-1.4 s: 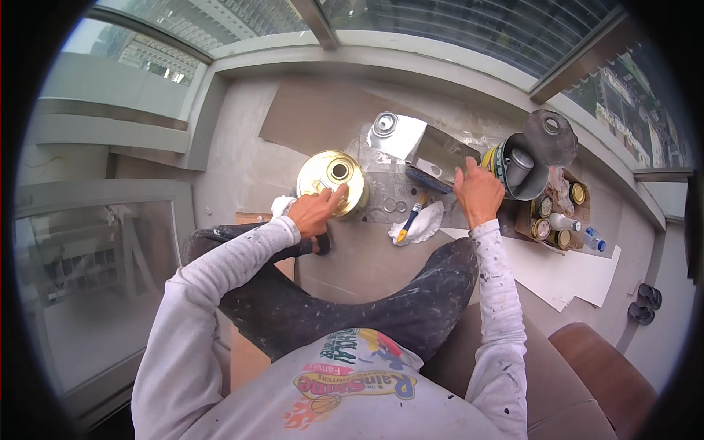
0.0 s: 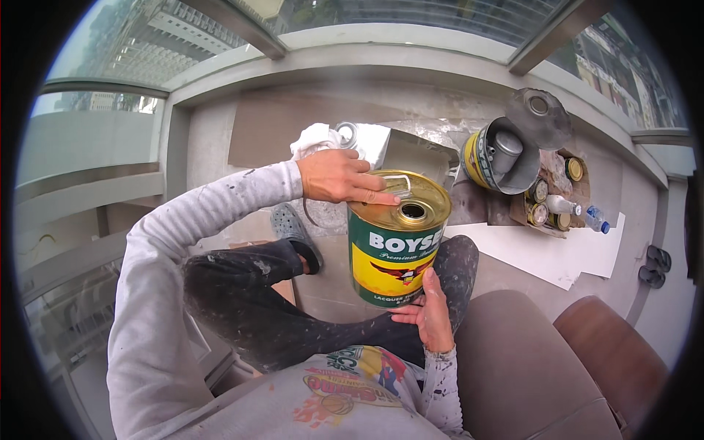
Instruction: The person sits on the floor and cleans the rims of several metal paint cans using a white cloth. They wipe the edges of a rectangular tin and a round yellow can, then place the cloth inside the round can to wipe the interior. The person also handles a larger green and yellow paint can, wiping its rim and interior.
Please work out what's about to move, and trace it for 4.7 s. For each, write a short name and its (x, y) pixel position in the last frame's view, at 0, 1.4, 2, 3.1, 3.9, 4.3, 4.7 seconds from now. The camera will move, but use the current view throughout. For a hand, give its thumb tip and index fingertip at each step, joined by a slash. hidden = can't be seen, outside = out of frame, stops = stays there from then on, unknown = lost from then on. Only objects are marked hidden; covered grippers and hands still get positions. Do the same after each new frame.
green and yellow thinner can with gold top: (396, 236) (378, 202) (370, 195) (380, 233) (302, 216) (295, 226) (257, 217)
stained white wiping cloth: (316, 142) (322, 137) (325, 136) (298, 164) (250, 204) (257, 210) (380, 212)
flat stirring stick: (450, 173) (450, 173) (450, 173) (450, 173) (445, 184) (443, 190) (442, 174)
left hand: (357, 194)/(402, 201) (362, 188)/(400, 176) (365, 185)/(403, 174) (348, 235)/(394, 228) (297, 217)/(310, 196) (314, 204)/(318, 185) (372, 162)/(378, 169)
right hand: (433, 269)/(416, 268) (408, 305)/(433, 295) (410, 301)/(431, 291) (442, 267)/(423, 264) (441, 194)/(444, 172) (443, 194)/(445, 182) (445, 172)/(444, 166)

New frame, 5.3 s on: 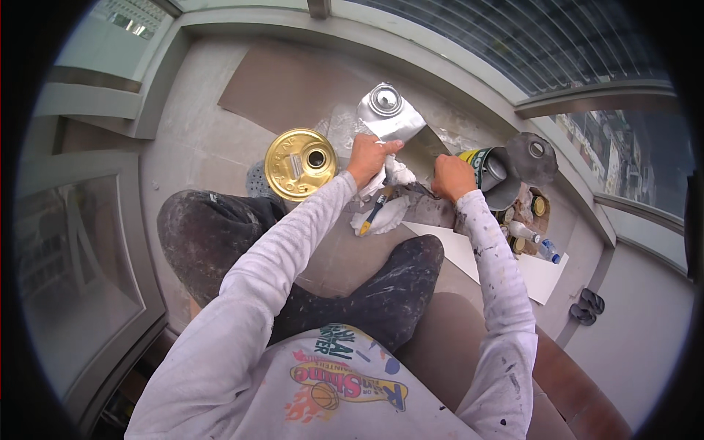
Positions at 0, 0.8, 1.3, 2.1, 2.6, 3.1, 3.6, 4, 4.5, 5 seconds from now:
stained white wiping cloth: (391, 176) (399, 143) (322, 206) (344, 184) (242, 189) (242, 186) (317, 193) (265, 113) (294, 104) (318, 121)
cut-open rectangular metal tin: (410, 140) (440, 151) stops
flat stirring stick: (436, 184) (427, 191) (424, 175) (427, 165) hidden hidden hidden (437, 167) (432, 180) (436, 173)
left hand: (402, 144)/(398, 149) (435, 139)/(423, 129) (391, 200)/(381, 151) (374, 211)/(370, 161) (367, 221)/(368, 172) (361, 220)/(359, 167) (352, 165)/(358, 140) (251, 53)/(269, 48) (290, 64)/(307, 54) (319, 62)/(332, 65)
right hand: (441, 179)/(443, 174) (427, 199)/(425, 189) (429, 180)/(427, 170) (439, 151)/(436, 158) (431, 150)/(440, 156) (440, 158)/(441, 158) (441, 158)/(442, 158) (450, 166)/(449, 164) (448, 175)/(448, 176) (447, 174)/(448, 173)

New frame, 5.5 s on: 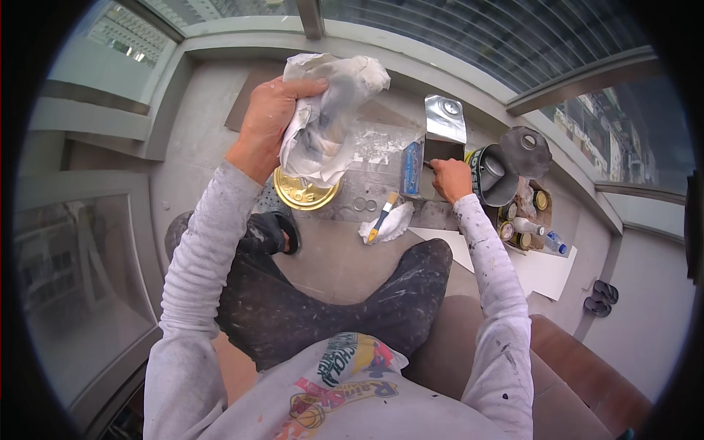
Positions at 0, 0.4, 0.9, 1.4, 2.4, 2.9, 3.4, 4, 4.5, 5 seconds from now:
stained white wiping cloth: (328, 115) (332, 119) (331, 127) (337, 128) (342, 126) (344, 125) (342, 122) (345, 122) (344, 124) (336, 117)
flat stirring stick: (429, 164) (439, 161) (442, 177) (433, 181) (430, 174) hidden hidden hidden hidden hidden
left hand: (323, 82)/(326, 77) (327, 86)/(332, 82) (330, 94)/(338, 89) (336, 98)/(343, 94) (333, 99)/(345, 93) (336, 95)/(342, 92) (334, 96)/(339, 94) (339, 98)/(344, 92) (335, 97)/(342, 94) (320, 70)/(330, 76)
right hand: (438, 175)/(435, 170) (453, 165)/(449, 160) (451, 175)/(448, 172) (443, 179)/(444, 179) (440, 177)/(440, 176) (442, 161)/(445, 164) (450, 158)/(451, 160) (450, 163)/(452, 166) stops

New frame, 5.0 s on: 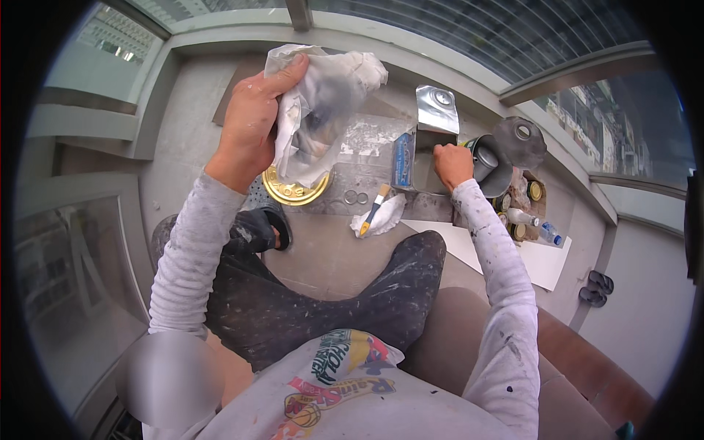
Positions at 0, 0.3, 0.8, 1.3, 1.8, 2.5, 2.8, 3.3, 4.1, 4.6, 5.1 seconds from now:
stained white wiping cloth: (321, 110) (311, 109) (308, 116) (288, 120) (270, 128) (272, 135) (281, 136) (282, 136) (285, 132) (294, 131) (303, 130)
left hand: (303, 61)/(314, 68) (296, 97)/(303, 83) (302, 85)/(317, 86) (302, 89)/(306, 94) (272, 72)/(289, 87) (281, 88)/(294, 96) (279, 91)/(297, 95) (279, 94)/(296, 96) (281, 101)/(301, 99) (291, 111)/(304, 105) (309, 109)/(309, 102)
right hand: (436, 155)/(438, 158) (431, 157)/(433, 156) (435, 152)/(437, 152) (435, 157)/(438, 157) (433, 158)/(435, 159) (436, 159)/(438, 157) (432, 155)/(434, 155) (433, 158)/(436, 157) (429, 164)/(431, 164) (437, 161)/(439, 159) (430, 168)/(431, 169)

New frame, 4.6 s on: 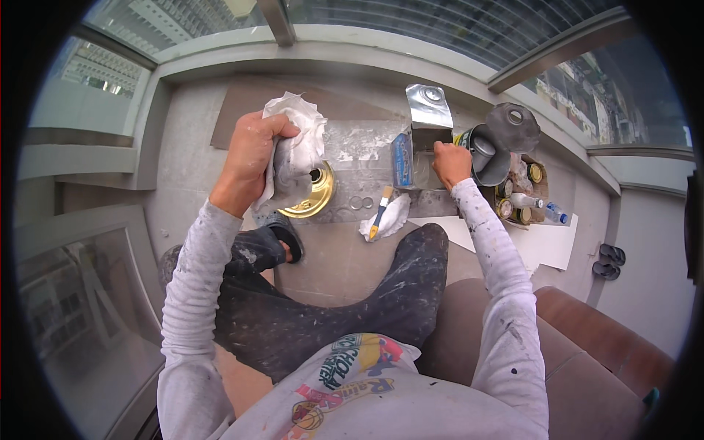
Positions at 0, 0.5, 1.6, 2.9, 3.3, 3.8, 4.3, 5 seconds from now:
stained white wiping cloth: (295, 145) (304, 144) (289, 140) (304, 145) (303, 147) (300, 146) (309, 140) (312, 141)
flat stirring stick: (417, 170) (419, 172) hidden hidden hidden hidden (425, 170) (469, 151)
left hand: (289, 127)/(301, 119) (306, 123)/(305, 116) (295, 97)/(303, 110) (309, 115)/(316, 122) (309, 115)/(313, 124) (307, 115)/(313, 124) (314, 112)/(321, 120) unknown
right hand: (435, 157)/(437, 155) (429, 165)/(431, 165) (431, 160)/(434, 162) (434, 154)/(435, 156) (431, 154)/(433, 157) (430, 158)/(431, 161) (441, 165)/(440, 164) (517, 153)/(516, 145)

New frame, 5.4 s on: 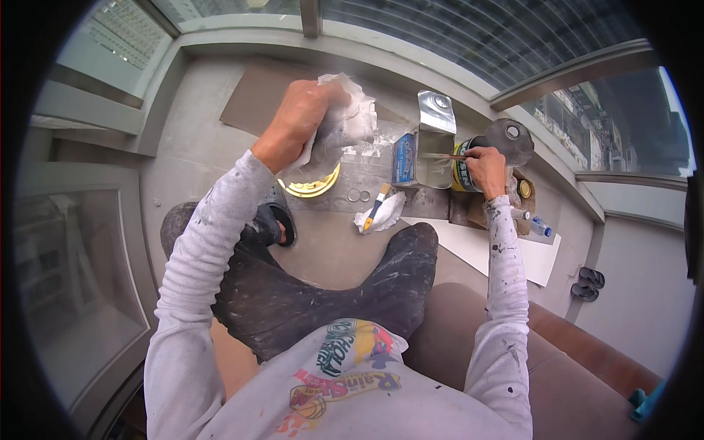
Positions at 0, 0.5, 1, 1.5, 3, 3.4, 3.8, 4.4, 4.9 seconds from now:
green and yellow thinner can with gold top: (310, 176) (310, 176) (310, 176) (305, 165) (336, 154) (345, 157) (333, 127) (351, 123) (367, 119)
stained white wiping cloth: (342, 119) (344, 123) (378, 202) (357, 181) (358, 161) (368, 169) (356, 132) (369, 179) (366, 99)
flat stirring stick: (445, 156) (439, 167) (434, 177) stops
left hand: (342, 96)/(346, 105) (346, 110)/(351, 107) (322, 138)/(316, 128) (283, 186)/(297, 175) (330, 181)/(341, 177) (335, 179)/(346, 176) (312, 145)/(325, 138) (334, 141)/(342, 122) (369, 109)/(360, 91)
right hand: (471, 159)/(467, 152) (483, 157)/(439, 140) (391, 175)/(381, 178) (384, 159)/(370, 158) (349, 175)/(358, 153) (353, 178)/(368, 157) (351, 148)/(354, 127) (394, 164)/(389, 156) (370, 109)/(379, 98)

